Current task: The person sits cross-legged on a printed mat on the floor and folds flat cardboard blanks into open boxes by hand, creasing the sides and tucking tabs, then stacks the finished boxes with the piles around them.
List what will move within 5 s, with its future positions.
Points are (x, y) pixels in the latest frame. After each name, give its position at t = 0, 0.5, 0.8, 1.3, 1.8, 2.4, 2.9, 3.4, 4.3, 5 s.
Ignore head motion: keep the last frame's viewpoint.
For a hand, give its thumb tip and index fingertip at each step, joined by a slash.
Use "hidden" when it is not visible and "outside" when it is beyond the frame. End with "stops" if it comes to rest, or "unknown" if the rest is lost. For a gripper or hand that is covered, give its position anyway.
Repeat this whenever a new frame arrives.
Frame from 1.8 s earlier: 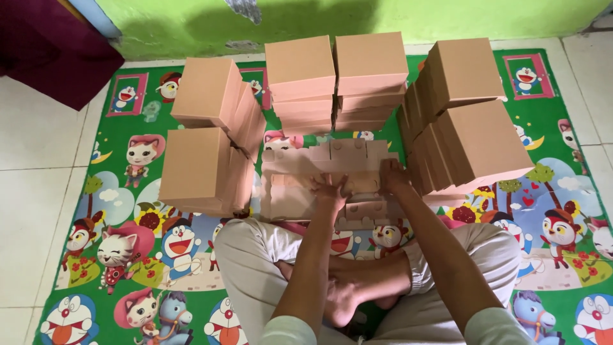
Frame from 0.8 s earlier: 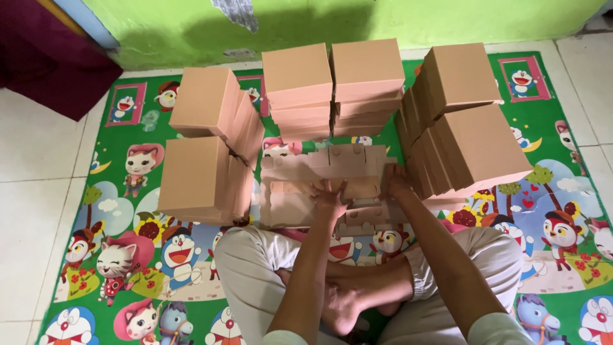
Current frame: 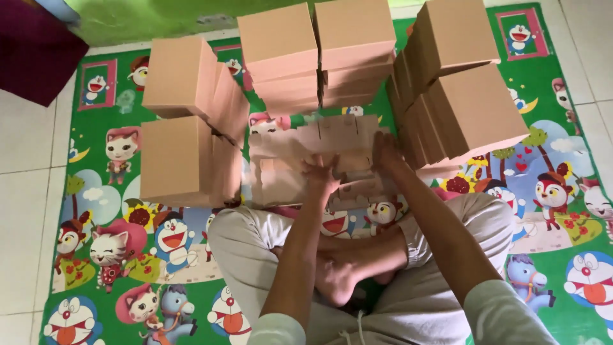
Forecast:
brown cardboard box blank: (316, 165) (314, 162) (314, 160) (315, 164) (316, 166) (320, 164) (318, 176) (338, 165) (314, 204) (312, 198)
left hand: (344, 173)/(335, 151) (345, 172)/(333, 153) (346, 172)/(333, 152) (334, 179)/(333, 155) (334, 190)/(334, 159) (326, 161)/(323, 152) (386, 183)/(387, 179) (376, 174)/(380, 175) (352, 212)/(347, 214) (349, 217)/(341, 209)
right hand: (367, 166)/(378, 134) (368, 170)/(368, 125) (366, 161)/(369, 129) (369, 175)/(366, 156) (365, 177)/(372, 159) (363, 166)/(379, 158) (375, 183)/(367, 199) (376, 199)/(374, 208) (347, 206)/(351, 202) (350, 208)/(353, 208)

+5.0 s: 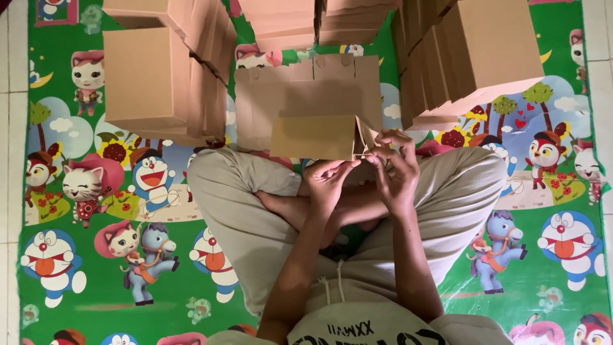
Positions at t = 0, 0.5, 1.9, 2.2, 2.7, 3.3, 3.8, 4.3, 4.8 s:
brown cardboard box blank: (321, 139) (342, 126) (327, 124) (326, 117) (326, 115) (322, 116) (321, 114) stops
left hand: (359, 164)/(352, 154) (396, 167)/(382, 147) (367, 172)/(366, 170) (339, 150)/(337, 165) (361, 159)/(352, 153) (364, 162)/(351, 153) (363, 164)/(352, 152) (354, 155)/(344, 145) (347, 154)/(346, 148)
right hand: (365, 155)/(367, 154) (375, 155)/(381, 153) (377, 148)/(378, 147) (368, 158)/(374, 152) (362, 152)/(364, 152) (361, 158)/(362, 158) (359, 165)/(363, 159) (358, 156)/(359, 157) (351, 161)/(354, 160)

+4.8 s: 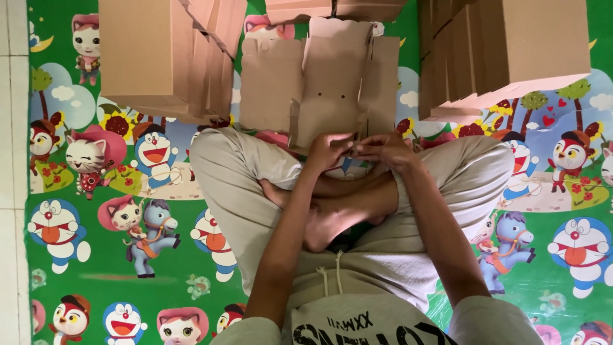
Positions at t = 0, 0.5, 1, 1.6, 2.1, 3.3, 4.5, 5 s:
brown cardboard box blank: (332, 94) (338, 92) (331, 88) (326, 121) (310, 138) (331, 131) (332, 124) (338, 117)
left hand: (353, 140)/(353, 134) (346, 128)/(351, 128) (352, 102)/(355, 96) (350, 132)/(344, 123) (347, 153)/(342, 137) (359, 171)/(345, 151) (331, 107)/(331, 113) (360, 142)/(360, 128)
right hand: (357, 149)/(360, 148) (346, 148)/(361, 149) (365, 131)/(369, 129) (360, 133)/(366, 130) (362, 146)/(369, 144) (374, 151)/(393, 150) (350, 157)/(381, 108) (361, 137)/(388, 117)

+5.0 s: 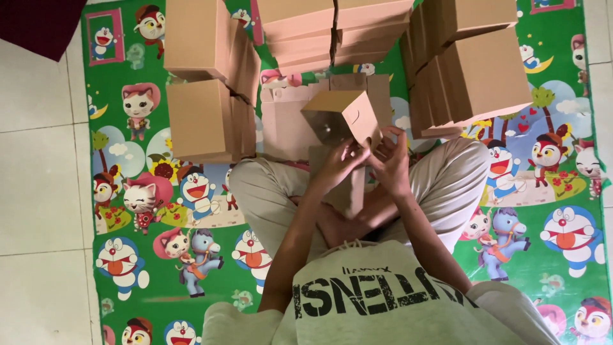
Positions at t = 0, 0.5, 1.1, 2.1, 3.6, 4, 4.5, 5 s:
brown cardboard box blank: (343, 134) (348, 137) (337, 142) (336, 158) (325, 157) (328, 157) (326, 159) (339, 142)
left hand: (364, 153)/(363, 142) (369, 159)/(365, 147) (366, 148)/(365, 146) (361, 160)/(361, 152) (356, 170)/(352, 163) (356, 169)/(355, 164) (356, 172)/(356, 167) (362, 209)/(355, 176)
right hand: (364, 147)/(384, 128) (377, 143)/(382, 143) (373, 152)/(378, 147) (365, 161)/(368, 158) (361, 172)/(363, 154) (360, 172)/(364, 157) (359, 179)/(362, 151) (376, 134)/(388, 135)

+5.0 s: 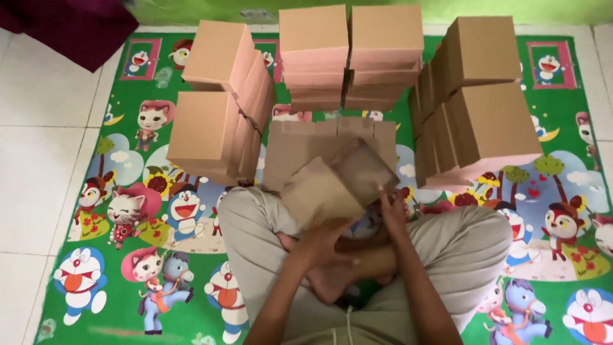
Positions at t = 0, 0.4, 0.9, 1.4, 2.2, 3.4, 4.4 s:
brown cardboard box blank: (342, 185) (342, 182) (343, 182) (334, 170) (333, 169) (317, 176) (338, 181)
left hand: (357, 252)/(354, 218) (318, 235)/(330, 226) (320, 231)/(323, 222) (324, 217)/(320, 209) (333, 215)/(333, 210) (336, 222)/(330, 211) (344, 225)/(341, 226)
right hand: (379, 184)/(390, 188) (384, 182)/(393, 188) (381, 182)/(386, 186) (366, 192)/(374, 185) (342, 206)/(343, 216) (346, 219)/(343, 219) (342, 227)/(352, 226)

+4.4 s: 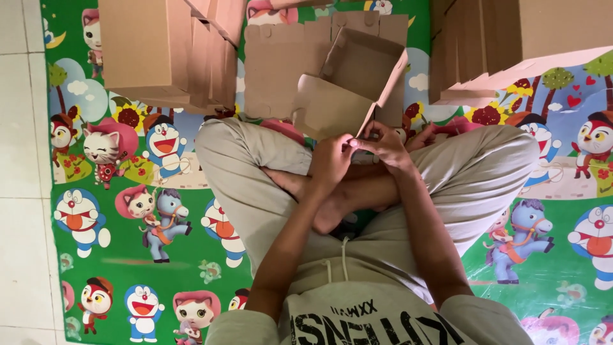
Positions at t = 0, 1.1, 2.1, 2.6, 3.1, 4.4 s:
brown cardboard box blank: (350, 86) (324, 73) (335, 94) stops
left hand: (357, 143)/(354, 144) (345, 79)/(342, 84) (366, 117)/(361, 118) (367, 125)/(368, 119) (360, 124)/(360, 118) (374, 121)/(370, 124)
right hand: (355, 142)/(366, 139) (351, 137)/(371, 106) (379, 123)/(382, 120) (373, 121)/(376, 118) (366, 130)/(364, 123) (362, 129)/(379, 107)

